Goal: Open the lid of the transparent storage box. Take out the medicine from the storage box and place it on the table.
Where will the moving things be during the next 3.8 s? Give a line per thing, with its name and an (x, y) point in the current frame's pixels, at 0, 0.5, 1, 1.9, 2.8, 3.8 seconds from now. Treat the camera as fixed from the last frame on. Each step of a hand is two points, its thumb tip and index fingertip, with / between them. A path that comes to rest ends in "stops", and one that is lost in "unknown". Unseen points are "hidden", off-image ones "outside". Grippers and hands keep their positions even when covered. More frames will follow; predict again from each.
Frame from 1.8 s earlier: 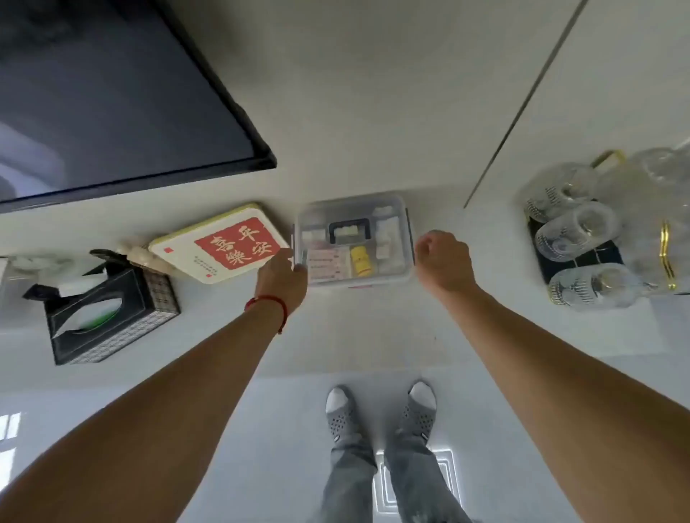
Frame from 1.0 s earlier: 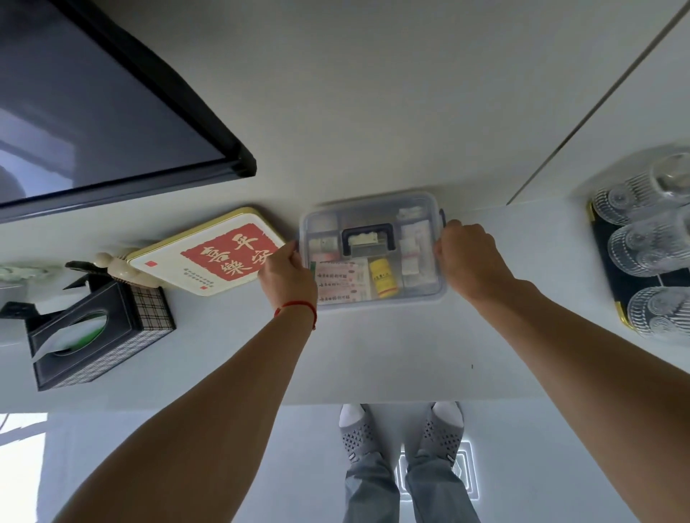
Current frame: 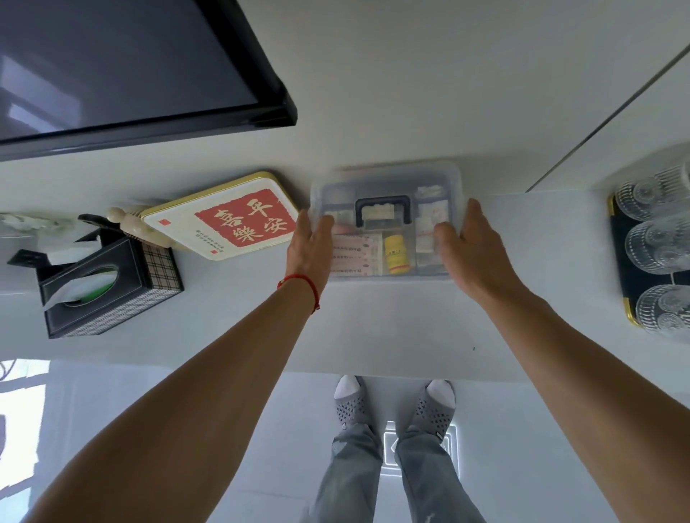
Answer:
clear plastic lid with dark handle: (386, 220) (245, 293) (243, 304) (251, 299) (251, 299) hidden
translucent purple compartment tray: (386, 230) (386, 230) (386, 230) (386, 230) (383, 230) (236, 301)
left hand: (327, 218)/(331, 213) (189, 292)/(196, 288) (200, 309)/(203, 306) (310, 267)/(319, 241) (341, 256)/(337, 230) (177, 302)/(185, 285)
right hand: (444, 225)/(461, 211) (300, 313)/(322, 283) (279, 304)/(308, 294) (376, 267)/(377, 260) (403, 221)/(405, 210) (272, 291)/(278, 255)

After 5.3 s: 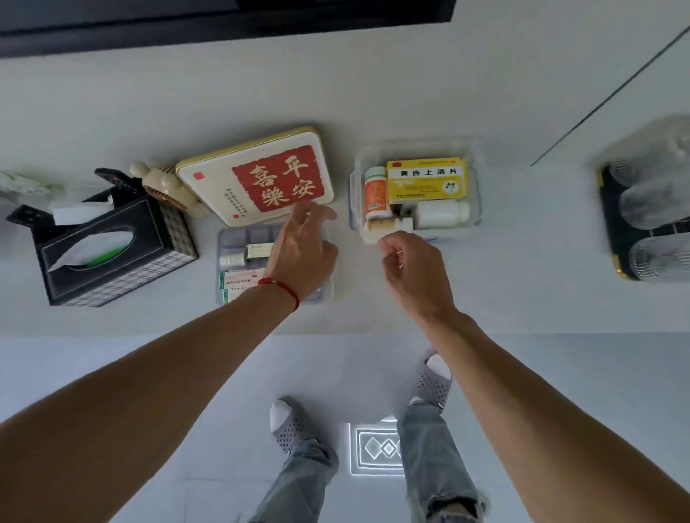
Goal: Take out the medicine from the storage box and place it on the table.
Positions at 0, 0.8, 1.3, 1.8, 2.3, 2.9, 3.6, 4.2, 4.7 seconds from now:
yellow medicine box: (427, 180) (431, 175) (429, 169) (373, 244) (370, 271) (385, 268) stops
white pill bottle: (442, 213) (442, 213) (442, 213) (442, 213) (442, 213) (433, 210) (465, 249) (439, 259) (439, 257)
left hand: (323, 245)/(332, 220) (400, 174)/(393, 176) (395, 164)/(391, 159) (338, 244)/(354, 238) (353, 290)/(351, 271) (381, 216)/(389, 206) (383, 265)/(390, 217) (384, 277)/(390, 217) (384, 278)/(391, 216)
right hand: (391, 253)/(382, 248) (457, 202)/(453, 189) (468, 198)/(459, 180) (402, 270)/(397, 216) (400, 284)/(391, 262) (454, 202)/(451, 187) (471, 269)/(479, 235) (434, 272)/(455, 241) (435, 262)/(450, 244)

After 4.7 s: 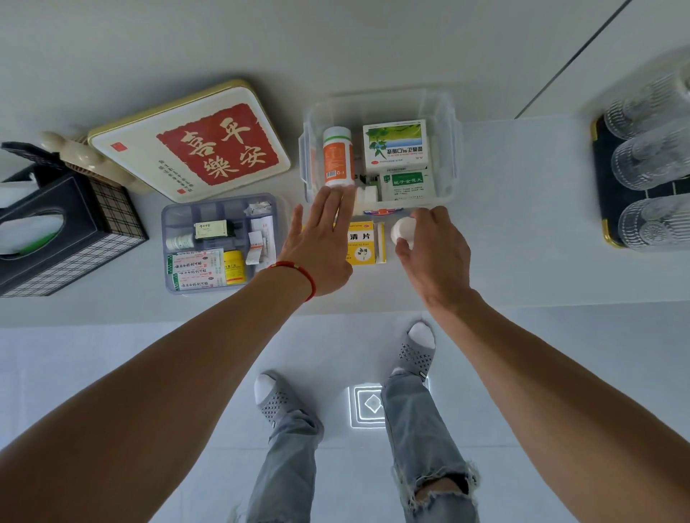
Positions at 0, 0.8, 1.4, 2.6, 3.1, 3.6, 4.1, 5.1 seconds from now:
orange-label pill bottle: (337, 156) (335, 148) (322, 148) (304, 276) stops
beige pill bottle with white cap: (364, 198) (364, 198) hidden (360, 179) (341, 285) (337, 282) stops
white medicine box with green and blue landscape print: (396, 146) (396, 146) (396, 146) (396, 146) (396, 146) (396, 146) (387, 137) (420, 279)
left hand: (343, 257)/(347, 186) (315, 226)/(325, 185) (316, 185)/(293, 162) (319, 286)/(298, 259) (305, 300)/(295, 256) (315, 244)/(329, 212) (375, 156)/(368, 150) (388, 299)/(402, 289)
right hand: (400, 236)/(417, 216) (334, 168)/(342, 154) (310, 182)/(330, 147) (361, 188)/(377, 173) (337, 297)/(340, 275) (365, 242)/(367, 220) (403, 141)/(400, 142) (449, 278)/(442, 279)

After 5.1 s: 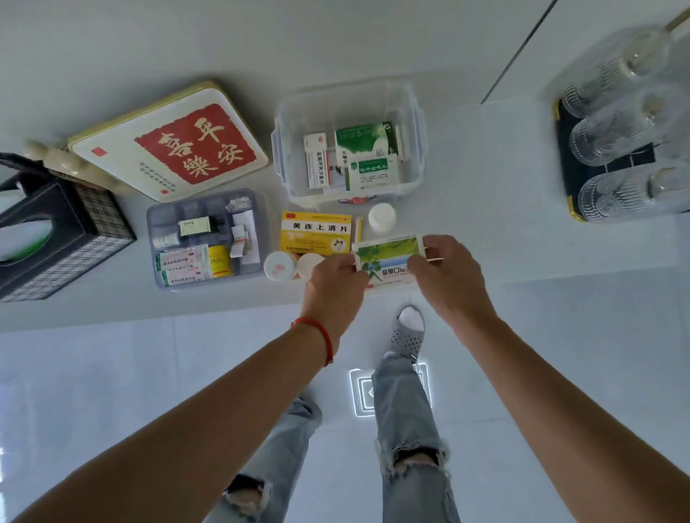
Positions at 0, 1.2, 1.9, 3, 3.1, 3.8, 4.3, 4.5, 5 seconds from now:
white medicine box with green and blue landscape print: (389, 261) (373, 272) stops
green and white medicine box with face silhouette: (364, 141) (364, 141) (376, 134) (329, 113) (329, 115) (359, 164) (409, 174) (466, 184) (494, 232)
left hand: (361, 282)/(374, 272) (332, 153)/(327, 158) (349, 145)/(343, 136) (298, 136)/(293, 114) (295, 144)/(293, 123) (353, 203)/(347, 139) (381, 206)/(404, 142) (428, 191)/(456, 120) (477, 245)/(476, 188)
right hand: (414, 258)/(407, 259) (415, 143)/(395, 124) (429, 153)/(405, 144) (407, 104)/(403, 82) (402, 99)/(392, 107) (397, 158)/(383, 153) (434, 178)/(432, 159) (482, 211)/(479, 184) (489, 262)/(487, 231)

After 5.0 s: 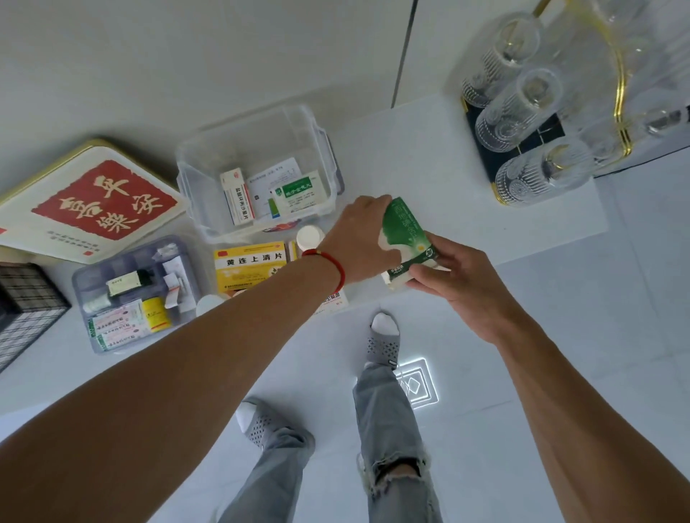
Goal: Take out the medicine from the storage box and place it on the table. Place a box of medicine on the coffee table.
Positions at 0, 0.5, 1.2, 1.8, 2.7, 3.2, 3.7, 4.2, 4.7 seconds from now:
green and white medicine box with face silhouette: (405, 239) (408, 242) (397, 244) (408, 257) hidden hidden hidden outside outside
left hand: (399, 253)/(389, 195) (402, 281)/(405, 212) (371, 270)/(377, 226) (391, 271)/(383, 252) outside outside outside outside outside
right hand: (412, 268)/(404, 237) (405, 267)/(404, 248) (417, 262)/(426, 254) (420, 281)/(422, 266) outside outside outside outside outside

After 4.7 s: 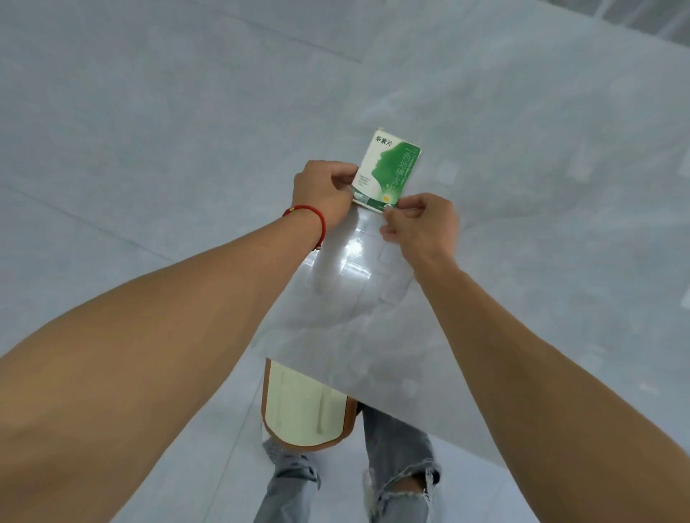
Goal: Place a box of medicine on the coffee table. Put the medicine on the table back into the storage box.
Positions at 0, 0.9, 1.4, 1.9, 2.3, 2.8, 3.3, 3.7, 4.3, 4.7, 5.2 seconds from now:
green and white medicine box with face silhouette: (386, 171) (153, 398) hidden hidden hidden hidden hidden hidden hidden hidden hidden
left hand: (343, 189)/(358, 170) outside outside outside outside outside outside outside outside outside outside
right hand: (387, 214)/(396, 209) outside/(2, 486) outside outside outside outside outside outside outside outside outside

